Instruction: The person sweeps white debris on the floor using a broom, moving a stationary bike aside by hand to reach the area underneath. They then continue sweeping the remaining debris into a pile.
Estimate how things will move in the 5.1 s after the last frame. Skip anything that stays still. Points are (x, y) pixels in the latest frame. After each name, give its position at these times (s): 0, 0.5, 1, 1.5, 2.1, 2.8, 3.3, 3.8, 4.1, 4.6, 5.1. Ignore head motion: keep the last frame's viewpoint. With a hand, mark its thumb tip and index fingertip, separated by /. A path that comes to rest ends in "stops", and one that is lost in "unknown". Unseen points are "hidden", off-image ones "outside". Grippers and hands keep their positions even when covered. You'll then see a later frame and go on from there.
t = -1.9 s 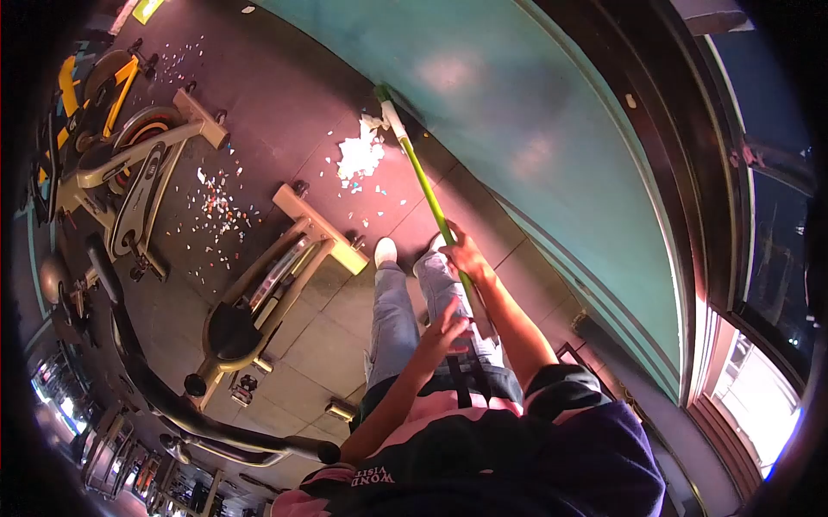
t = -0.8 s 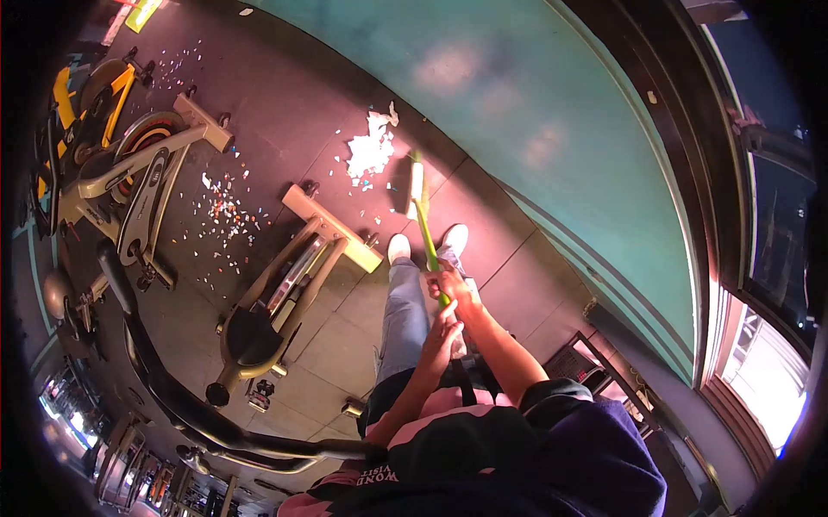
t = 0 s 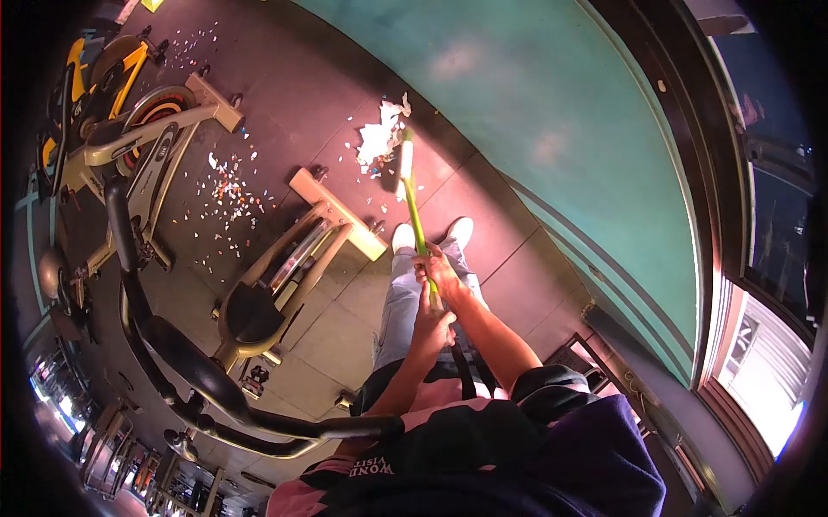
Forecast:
green-handled broom: (417, 225) (430, 247) (416, 246) (403, 238) (415, 222) (435, 227) (434, 214) (416, 191) (439, 222) (462, 283) (439, 373)
pile of white paper scraps: (380, 136) (377, 142) (377, 142) (363, 147) (365, 154) (365, 154) (365, 154) (373, 146) stops
left hand: (453, 316)/(427, 283) (438, 356)/(420, 316) (438, 366)/(421, 322) (455, 337)/(420, 300) (531, 223)/(482, 225) (540, 217)/(498, 220) (559, 195)/(511, 203) (529, 179)/(487, 187) (529, 195)/(496, 200) (561, 302)/(519, 276) (508, 384)/(510, 371)
right hand: (415, 259)/(423, 241) (416, 290)/(434, 271) (412, 292)/(424, 268) (413, 276)/(419, 253) (455, 227)/(441, 215) (473, 226)/(459, 212) (478, 209)/(463, 200) (460, 188)/(440, 172) (474, 210)/(460, 204) (494, 275)/(491, 268) (457, 368)/(450, 358)

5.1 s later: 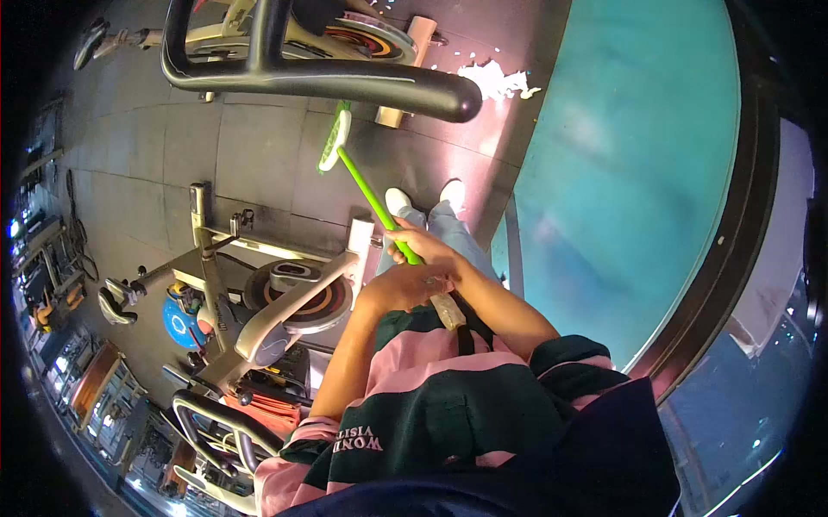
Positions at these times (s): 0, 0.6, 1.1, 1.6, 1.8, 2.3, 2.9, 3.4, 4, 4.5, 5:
green-handled broom: (380, 213) (338, 163) (351, 194) (360, 191) (357, 196) (357, 181) (334, 144) (284, 146) (253, 105) (283, 126) (295, 128)
left hand: (451, 285)/(451, 282) (368, 215)/(365, 214) (404, 279)/(399, 273) (385, 262)/(383, 255) (393, 281)/(393, 279) (359, 247)/(364, 246) (325, 201)/(337, 187) (270, 180)/(273, 162) (238, 157)/(244, 139) (259, 228)/(260, 178) (279, 209)/(282, 171)
right hand: (388, 234)/(385, 224) (330, 172)/(337, 175) (354, 228)/(359, 231) (352, 213)/(357, 214) (354, 228)/(359, 226) (344, 208)/(348, 206) (314, 181)/(313, 187) (271, 158)/(266, 168) (235, 135)/(237, 139) (265, 178)/(268, 177) (274, 168)/(284, 157)

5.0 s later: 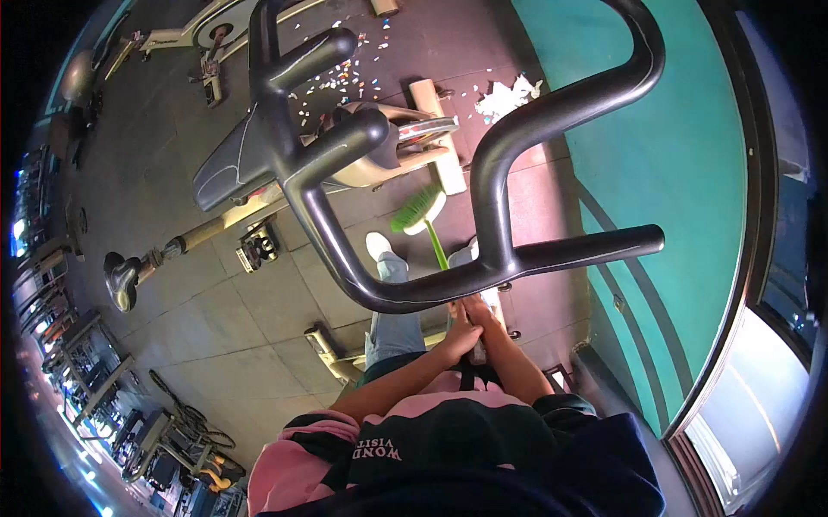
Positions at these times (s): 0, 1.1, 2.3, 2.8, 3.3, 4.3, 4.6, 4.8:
green-handled broom: (441, 258) (524, 277) (555, 227) (543, 257) (559, 232) (539, 203) (545, 148) (558, 159)
pile of white paper scraps: (506, 98) (506, 98) (506, 98) (506, 98) (506, 98) (506, 98) (570, 104) (578, 104)
left hand: (480, 327)/(453, 297) (529, 357)/(519, 331) (541, 283)/(541, 252) (531, 318)/(534, 284) (537, 312)/(544, 273) (541, 273)/(522, 242) (548, 222)/(531, 204) (563, 249)/(545, 223)
right hand: (448, 300)/(448, 286) (502, 310)/(505, 303) (532, 236)/(531, 230) (519, 266)/(519, 262) (537, 255)/(539, 246) (510, 214)/(510, 211) (520, 169)/(517, 164) (535, 185)/(532, 178)

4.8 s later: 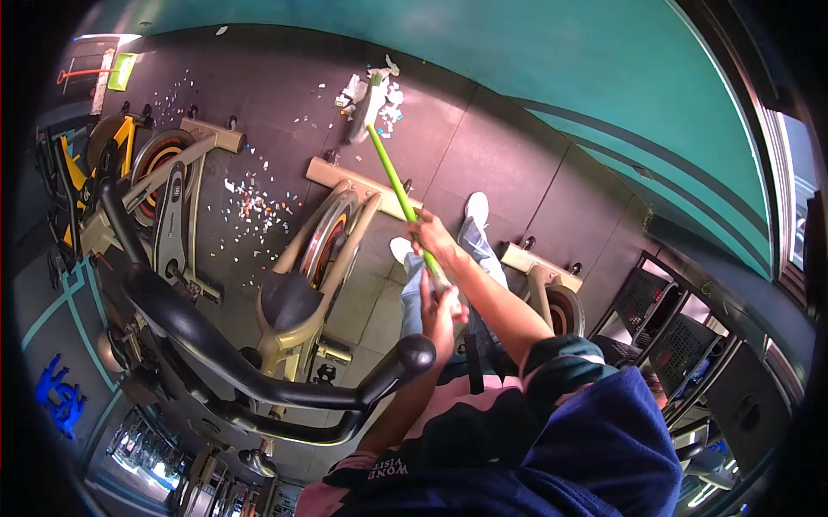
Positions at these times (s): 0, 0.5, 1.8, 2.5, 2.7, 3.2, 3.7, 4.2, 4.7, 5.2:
green-handled broom: (397, 187) (393, 181) (440, 177) (468, 183) (542, 195) (465, 147) (482, 135) (406, 128) (455, 144) (405, 125)
pile of white paper scraps: (374, 100) (373, 90) (365, 88) (370, 88) (370, 88) (370, 88) (370, 88) (351, 81) (349, 64) (338, 66)
left hand: (453, 290)/(430, 268) (457, 266)/(424, 248) (517, 297)/(483, 266) (532, 327)/(495, 283) (568, 294)/(558, 266) (513, 205)/(488, 180) (539, 258)/(499, 216) (472, 200)/(433, 178) (508, 237)/(472, 203) (486, 232)/(436, 197)
right hand: (407, 225)/(408, 211) (409, 217)/(406, 207) (464, 234)/(466, 213) (481, 245)/(489, 218) (528, 235)/(538, 222) (454, 187)/(455, 181) (485, 196)/(492, 166) (421, 167)/(423, 154) (463, 189)/(460, 175) (426, 177)/(426, 152)

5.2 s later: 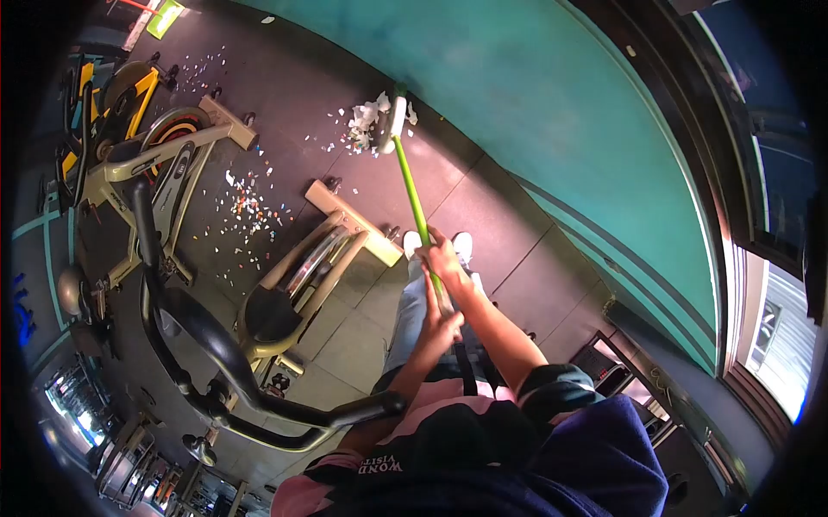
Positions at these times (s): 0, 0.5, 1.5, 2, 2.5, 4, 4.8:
green-handled broom: (415, 204) (432, 198) (480, 194) (456, 164) (498, 191) (462, 116) (423, 111)
left hand: (458, 315)/(426, 276) (458, 278)/(438, 248) (495, 255)/(493, 243) (523, 278)/(485, 241) (519, 234)/(517, 234) (492, 152)/(485, 156) (465, 139)/(458, 138)
right hand: (420, 251)/(426, 226) (427, 229)/(433, 213) (466, 235)/(464, 233) (460, 223)/(467, 198) (489, 232)/(492, 233) (459, 163)/(460, 161) (431, 150)/(435, 150)

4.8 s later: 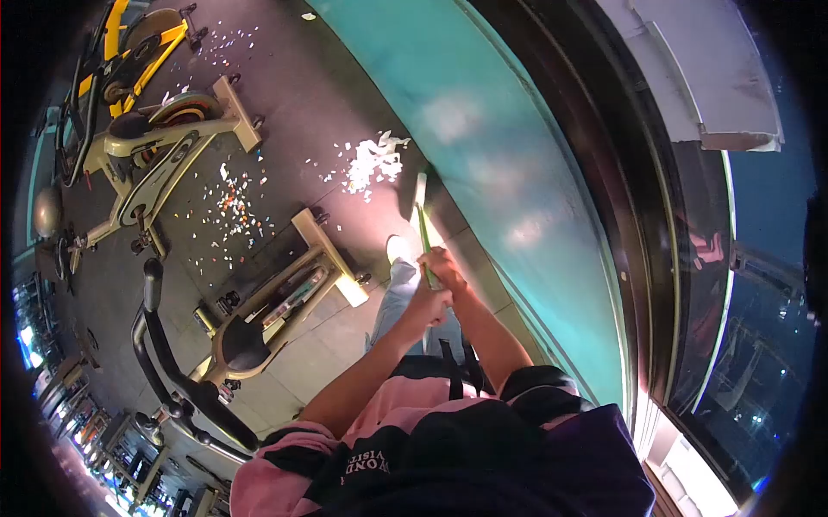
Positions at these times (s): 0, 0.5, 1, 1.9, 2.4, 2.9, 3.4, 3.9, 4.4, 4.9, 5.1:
green-handled broom: (424, 235) (407, 211) (400, 209) (388, 186) (410, 233) (376, 187) (387, 215) (395, 272) (396, 230) (397, 211) (384, 204)
pile of white paper scraps: (374, 160) (366, 158) (363, 153) (354, 149) (347, 150) (327, 142) stops
left hand: (450, 294)/(446, 286) (452, 301)/(414, 267) (434, 279)/(401, 243) (413, 257)/(386, 223) (449, 316)/(416, 277) (434, 298)/(395, 255) (456, 312)/(415, 282) (503, 306)/(462, 295) (509, 278)/(462, 270) (481, 239)/(451, 231) (493, 251)/(457, 238)
right hand: (420, 264)/(423, 264) (414, 249)/(421, 233) (404, 242)/(407, 220) (388, 214)/(392, 207) (419, 265)/(425, 247) (392, 236)/(399, 213) (411, 263)/(412, 241) (430, 292)/(420, 281) (441, 259)/(429, 244) (431, 233)/(419, 216) (434, 233)/(421, 210)

